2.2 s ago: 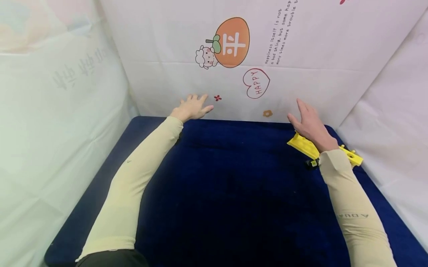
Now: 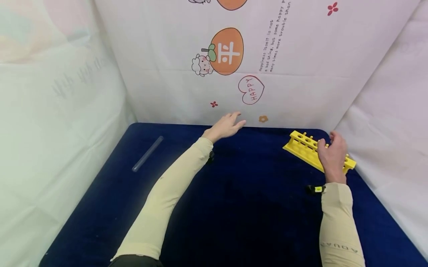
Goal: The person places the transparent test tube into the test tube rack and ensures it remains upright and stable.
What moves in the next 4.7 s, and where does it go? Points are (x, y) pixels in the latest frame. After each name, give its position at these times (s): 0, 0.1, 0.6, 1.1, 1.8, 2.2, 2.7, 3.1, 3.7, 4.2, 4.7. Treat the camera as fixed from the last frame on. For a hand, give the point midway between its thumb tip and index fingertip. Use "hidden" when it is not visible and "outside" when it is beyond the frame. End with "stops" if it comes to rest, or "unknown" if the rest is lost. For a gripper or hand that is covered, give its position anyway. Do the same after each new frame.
right hand: (333, 135) (333, 135) (344, 139) (353, 146) (357, 155) (351, 157) (350, 159) stops

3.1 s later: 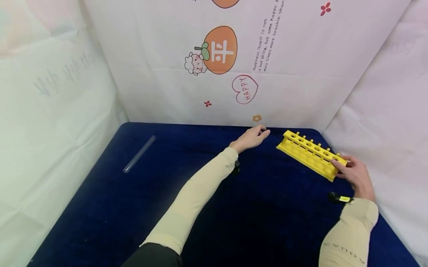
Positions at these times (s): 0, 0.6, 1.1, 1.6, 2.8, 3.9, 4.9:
yellow test tube rack: (310, 155) (309, 155) (308, 156) (307, 157) (307, 158) (305, 157) (297, 154)
left hand: (272, 130) (276, 134) (280, 137) (283, 139) (284, 141) (282, 141) (275, 140)
right hand: (340, 159) (338, 160) (338, 161) (339, 161) (339, 160) (337, 158) (329, 153)

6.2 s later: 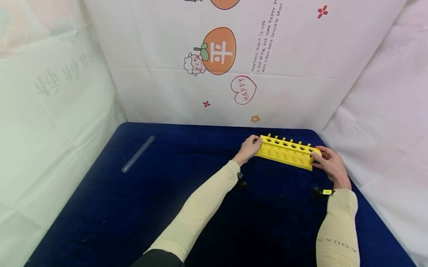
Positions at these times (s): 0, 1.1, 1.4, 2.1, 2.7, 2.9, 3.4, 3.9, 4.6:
yellow test tube rack: (288, 151) (277, 150) (276, 149) (271, 148) (266, 148) (265, 147) (261, 147) (258, 147) (252, 146)
left hand: (266, 140) (256, 138) (255, 139) (250, 138) (245, 138) (244, 138) (240, 138) (237, 138) (231, 137)
right hand: (318, 149) (307, 146) (306, 146) (300, 145) (296, 143) (294, 143) (289, 142) (286, 141) (280, 140)

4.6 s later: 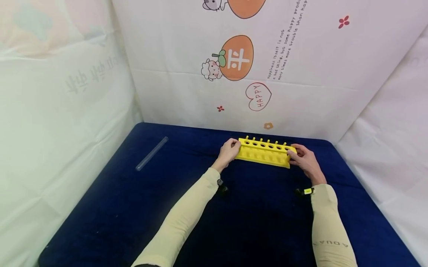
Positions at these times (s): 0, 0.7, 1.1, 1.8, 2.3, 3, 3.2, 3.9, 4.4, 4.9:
yellow test tube rack: (265, 152) (260, 151) (256, 150) (252, 150) (249, 149) (243, 148) (241, 148) (238, 147) stops
left hand: (245, 142) (240, 142) (236, 141) (232, 141) (228, 141) (222, 140) (221, 140) (218, 139) stops
right hand: (293, 148) (288, 146) (285, 145) (280, 145) (276, 144) (270, 143) (269, 143) (265, 142) stops

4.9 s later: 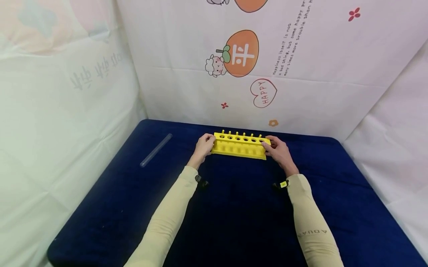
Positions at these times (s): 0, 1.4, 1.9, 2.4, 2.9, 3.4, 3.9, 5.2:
left hand: (219, 137) (208, 135) (204, 135) (197, 134) (191, 135) (185, 135) (180, 136) (167, 139)

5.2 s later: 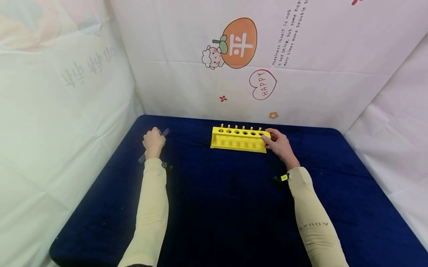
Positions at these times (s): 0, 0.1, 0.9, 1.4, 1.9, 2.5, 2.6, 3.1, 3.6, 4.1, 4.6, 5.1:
transparent test tube: (154, 145) (154, 145) (156, 145) (159, 143) (162, 140) (164, 137) (164, 136) (169, 134) (171, 132) (176, 128) (182, 124) (186, 116)
left hand: (165, 135) (164, 136) (165, 141) (166, 140) (167, 137) (169, 131) (170, 130) (174, 125) (177, 122) (181, 117) (189, 114) (192, 109)

